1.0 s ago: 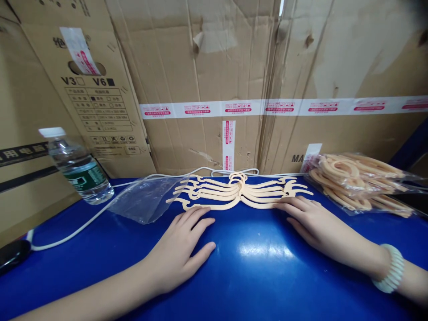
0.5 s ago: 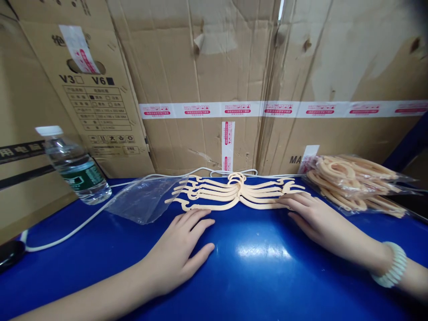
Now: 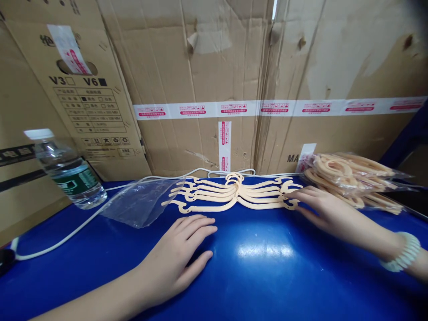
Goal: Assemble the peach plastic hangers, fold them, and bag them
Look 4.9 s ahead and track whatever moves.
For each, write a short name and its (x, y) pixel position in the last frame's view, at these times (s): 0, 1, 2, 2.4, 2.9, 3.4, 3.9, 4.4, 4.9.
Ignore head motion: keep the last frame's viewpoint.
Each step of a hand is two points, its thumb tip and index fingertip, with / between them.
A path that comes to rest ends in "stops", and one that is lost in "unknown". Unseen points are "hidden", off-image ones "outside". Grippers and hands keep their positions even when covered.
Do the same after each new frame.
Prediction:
peach plastic folding hanger: (237, 199) (241, 194) (234, 198) (238, 203) (235, 197) (243, 263) (234, 252) (241, 248) (238, 251)
left hand: (207, 250)/(219, 232) (204, 232)/(209, 227) (200, 225)/(204, 213) (201, 221)/(203, 209) (198, 217)/(198, 207) (213, 227)/(203, 208) (215, 237)/(206, 241) (224, 275)/(229, 232) (223, 266)/(227, 226)
right hand: (296, 205)/(283, 200) (290, 207)/(288, 205) (287, 218)/(275, 214) (304, 216)/(280, 211) (289, 212)/(278, 193) (273, 221)/(276, 212) (271, 288)/(247, 253) (273, 290)/(246, 244) (275, 302)/(245, 252)

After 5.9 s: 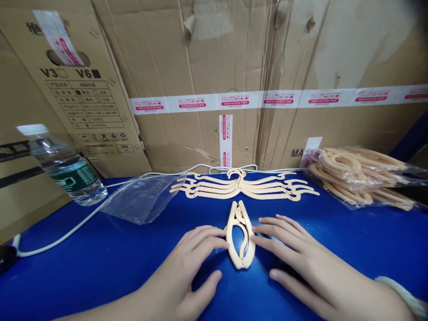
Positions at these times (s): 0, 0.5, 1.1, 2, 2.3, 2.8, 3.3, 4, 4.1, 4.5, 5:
left hand: (215, 272)/(237, 250) (216, 272)/(240, 247) (218, 274)/(239, 248) (218, 266)/(233, 246) (217, 266)/(231, 249) (219, 269)/(232, 250) (218, 266)/(233, 242) (218, 265)/(232, 241) (217, 265)/(232, 242) (217, 264)/(230, 245) (214, 260)/(228, 245)
right hand: (271, 272)/(245, 239) (272, 270)/(245, 236) (271, 268)/(245, 233) (272, 259)/(252, 236) (273, 261)/(252, 238) (274, 262)/(251, 239) (272, 265)/(249, 235) (273, 268)/(249, 236) (273, 269)/(249, 235) (278, 262)/(252, 233) (304, 198)/(304, 209)

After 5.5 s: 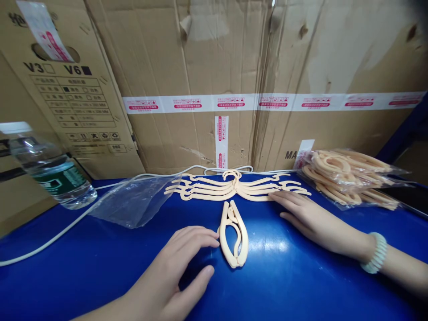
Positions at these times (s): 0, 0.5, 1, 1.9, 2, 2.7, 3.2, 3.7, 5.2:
peach plastic folding hanger: (236, 192) (245, 184) (245, 190) (231, 199) (231, 199) (244, 239) (225, 272) (235, 261) (266, 234)
left hand: (208, 264)/(222, 248) (207, 254)/(218, 241) (193, 219)/(183, 197) (200, 222)/(202, 214) (199, 222)/(202, 213) (200, 226)/(198, 216) (207, 226)/(197, 213) (213, 256)/(216, 246) (213, 283)/(227, 241)
right hand: (282, 211)/(268, 198) (283, 203)/(284, 208) (287, 209)/(276, 202) (299, 217)/(274, 197) (289, 217)/(274, 192) (284, 209)/(275, 198) (266, 262)/(257, 248) (277, 285)/(251, 248) (277, 231)/(259, 204)

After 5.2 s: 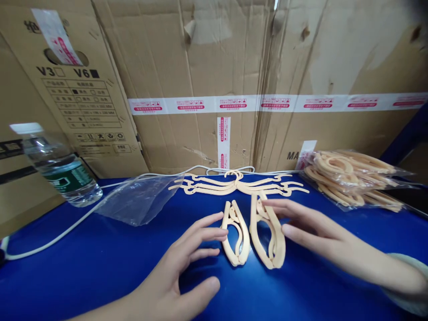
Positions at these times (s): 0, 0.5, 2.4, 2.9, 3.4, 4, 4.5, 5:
peach plastic folding hanger: (235, 234) (230, 231) (218, 229) stops
peach plastic folding hanger: (267, 233) (264, 236) (247, 229) stops
left hand: (215, 279)/(229, 239) (225, 308)/(243, 262) (212, 275)/(226, 258) (211, 276)/(226, 260) (204, 242)/(214, 235) (202, 244)/(213, 241) (204, 250)/(216, 249) (204, 248)/(215, 247)
right hand: (278, 230)/(261, 204) (280, 264)/(257, 242) unknown

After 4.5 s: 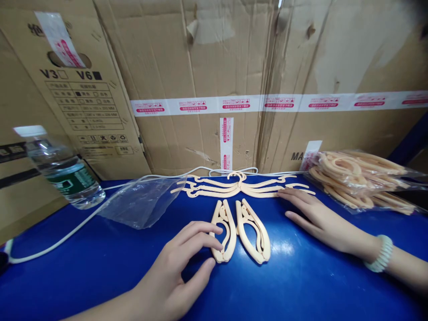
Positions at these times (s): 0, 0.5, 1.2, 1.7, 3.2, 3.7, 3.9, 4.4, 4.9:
peach plastic folding hanger: (240, 190) (245, 192) (246, 194) (248, 191) (244, 213) (241, 204) (246, 224) (253, 270) (247, 253)
left hand: (209, 255)/(222, 254) (209, 253)/(220, 252) (207, 252)/(220, 250) (205, 247)/(218, 248) (210, 232)/(210, 221) (208, 231)/(210, 215) (208, 230)/(209, 211) (219, 240)/(208, 210) (220, 265)/(226, 249)
right hand: (286, 213)/(276, 196) (288, 207)/(278, 196) (289, 207)/(279, 199) (290, 207)/(286, 207) (329, 228)/(297, 210) (304, 220)/(293, 205) (304, 215)/(290, 207) (286, 243)/(294, 248) (289, 289)/(265, 253)

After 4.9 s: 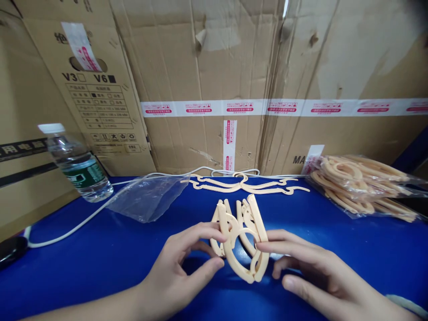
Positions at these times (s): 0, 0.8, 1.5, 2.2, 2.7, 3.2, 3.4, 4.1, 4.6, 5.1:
peach plastic folding hanger: (219, 228) (219, 228) (219, 228) (219, 228) (218, 227) (216, 229) (214, 227) (211, 219) stops
peach plastic folding hanger: (249, 225) (249, 225) (249, 225) (249, 225) (248, 231) (243, 231) (241, 228) (237, 221) stops
peach plastic folding hanger: (243, 244) (250, 243) (245, 236) (268, 226) (274, 227) (270, 229) (268, 228) (262, 221) stops
left hand: (219, 257)/(225, 243) (226, 281)/(240, 233) (219, 297)/(233, 236) (217, 296)/(234, 239) (230, 303)/(247, 255) (229, 300)/(250, 262) (226, 300)/(250, 263) (215, 271)/(225, 249) (217, 276)/(230, 243) (213, 269)/(228, 249)
right hand: (283, 283)/(261, 249) (285, 285)/(264, 255) (293, 307)/(263, 253) (293, 246)/(270, 222) (289, 259)/(270, 222) (286, 258)/(260, 228) (285, 257)/(256, 230) (287, 257)/(262, 225) (284, 258)/(259, 230) (284, 267)/(256, 235)

